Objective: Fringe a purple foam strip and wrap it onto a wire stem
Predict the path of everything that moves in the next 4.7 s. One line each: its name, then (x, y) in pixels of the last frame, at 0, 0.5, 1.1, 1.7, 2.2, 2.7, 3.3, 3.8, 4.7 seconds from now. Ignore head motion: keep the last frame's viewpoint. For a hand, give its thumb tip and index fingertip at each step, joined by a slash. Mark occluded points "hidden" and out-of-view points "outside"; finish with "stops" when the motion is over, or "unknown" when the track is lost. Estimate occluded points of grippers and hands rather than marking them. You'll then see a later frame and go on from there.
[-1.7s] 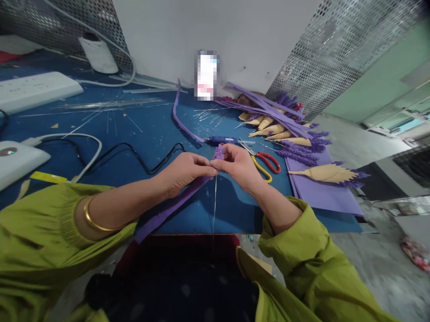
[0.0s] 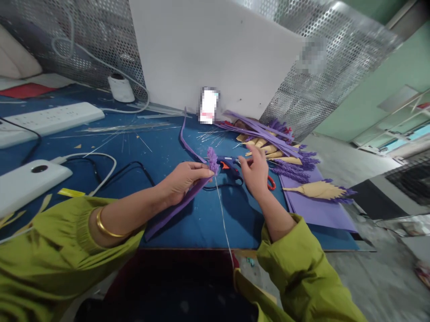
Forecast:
fringed purple foam strip on wire stem: (208, 177) (210, 171) (226, 180) (224, 177) (228, 172) (226, 175) (227, 176) (223, 178) (224, 178)
long loose purple foam strip: (182, 140) (182, 140) (190, 131) (153, 110) stops
left hand: (217, 175)/(213, 176) (219, 169)/(214, 174) (194, 156)/(200, 154) (147, 81)/(143, 83) (197, 128)/(195, 126) (189, 121)/(187, 124) (159, 76)/(154, 84) (74, 310)/(107, 277) (199, 158)/(200, 156)
right hand: (241, 155)/(243, 148) (215, 169)/(219, 170) (231, 175)/(232, 176) (227, 175)/(229, 177) (233, 170)/(234, 170) (232, 172)/(232, 172) (231, 172)/(232, 172) (227, 175)/(228, 176) (227, 175)/(229, 177)

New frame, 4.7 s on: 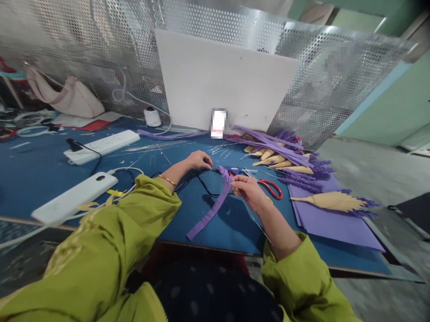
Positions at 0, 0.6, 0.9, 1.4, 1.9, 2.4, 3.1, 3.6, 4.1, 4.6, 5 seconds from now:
fringed purple foam strip on wire stem: (227, 186) (226, 188) (225, 189) (224, 189) (216, 191) (213, 182) (212, 185) stops
left hand: (209, 168)/(211, 167) (203, 152)/(203, 154) (201, 147)/(200, 149) (132, 264)/(143, 256) (221, 184)/(220, 182) (220, 177)/(216, 180) (221, 182)/(220, 183) (222, 181)/(218, 184) (221, 176)/(220, 178) (218, 173)/(219, 176) (214, 169)/(214, 172)
right hand: (230, 184)/(232, 185) (229, 184)/(231, 185) (229, 185)/(231, 186) (228, 185)/(230, 186) (222, 184)/(224, 185) (218, 186)/(219, 190) (218, 190)/(219, 193) (218, 191)/(219, 194) (219, 190)/(220, 193) (219, 194)/(218, 195) (220, 196)/(219, 196)

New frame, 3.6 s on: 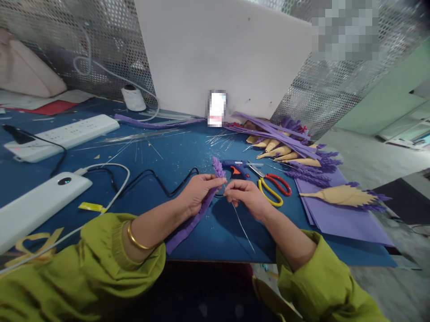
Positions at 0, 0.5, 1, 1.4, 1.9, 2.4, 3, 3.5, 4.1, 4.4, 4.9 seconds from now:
left hand: (230, 181)/(224, 184) (229, 175)/(226, 176) (225, 170)/(224, 173) (219, 166)/(218, 169) (218, 164)/(219, 168) (222, 168)/(222, 172) (222, 165)/(225, 172) (229, 176)/(227, 180) (230, 176)/(228, 181) (231, 178)/(225, 184) (229, 175)/(226, 179)

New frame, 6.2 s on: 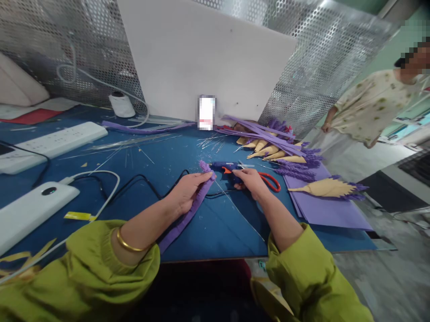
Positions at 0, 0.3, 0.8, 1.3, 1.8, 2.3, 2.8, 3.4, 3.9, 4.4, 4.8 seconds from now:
fringed purple foam strip on wire stem: (208, 182) (206, 181) (202, 179) (196, 176) stops
blue hot glue gun: (228, 167) (237, 153) (248, 161) (227, 180) (225, 181) (226, 180) (225, 181) (224, 183) (222, 185) stops
left hand: (214, 173)/(215, 176) (213, 173)/(213, 175) (210, 168)/(208, 170) (204, 164)/(202, 166) stops
right hand: (231, 171)/(233, 176) (240, 162)/(243, 162) (243, 163)/(237, 168) (222, 190)/(228, 188) (220, 190)/(230, 189) (220, 188)/(229, 189) (219, 189)/(231, 191) (218, 192)/(231, 192) (217, 194)/(230, 194) stops

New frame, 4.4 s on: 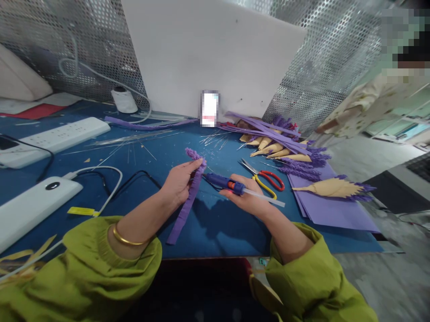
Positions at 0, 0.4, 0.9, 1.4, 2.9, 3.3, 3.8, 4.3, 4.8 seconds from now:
fringed purple foam strip on wire stem: (198, 174) (198, 173) (197, 174) (197, 174) (218, 187) (222, 190) (226, 192) (226, 196) (224, 196)
blue hot glue gun: (224, 183) (224, 183) (224, 185) (222, 186) (229, 163) stops
left hand: (206, 160)/(204, 162) (206, 160)/(204, 162) (206, 160)/(204, 162) (205, 160)/(204, 162) (228, 178)/(228, 181) (232, 184)/(229, 189) (233, 187)/(233, 189) (231, 194)/(231, 197) (230, 193)/(230, 196)
right hand: (219, 193)/(233, 192) (220, 193)/(232, 193) (219, 194)/(231, 193) (219, 196)/(232, 195) (230, 171)/(223, 169) (227, 177)/(224, 178) (230, 178)/(224, 175) (226, 185)/(225, 183) (221, 183)/(228, 182)

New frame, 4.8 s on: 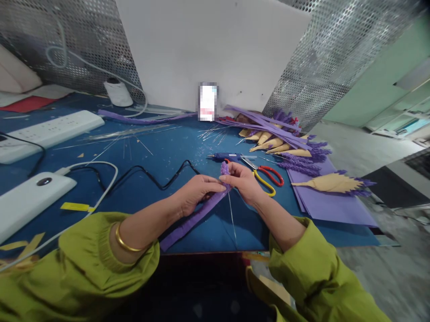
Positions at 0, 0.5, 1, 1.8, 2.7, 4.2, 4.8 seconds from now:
left hand: (228, 189)/(228, 191) (229, 189)/(227, 190) (232, 187)/(229, 189) (229, 182)/(232, 185) (228, 187)/(222, 193) (229, 181)/(229, 183) (228, 187)/(227, 191)
right hand: (219, 178)/(226, 177) (217, 178)/(227, 177) (219, 176)/(227, 176) (229, 176)/(226, 173) (225, 183)/(226, 177) (228, 175)/(222, 169) (229, 177)/(227, 174)

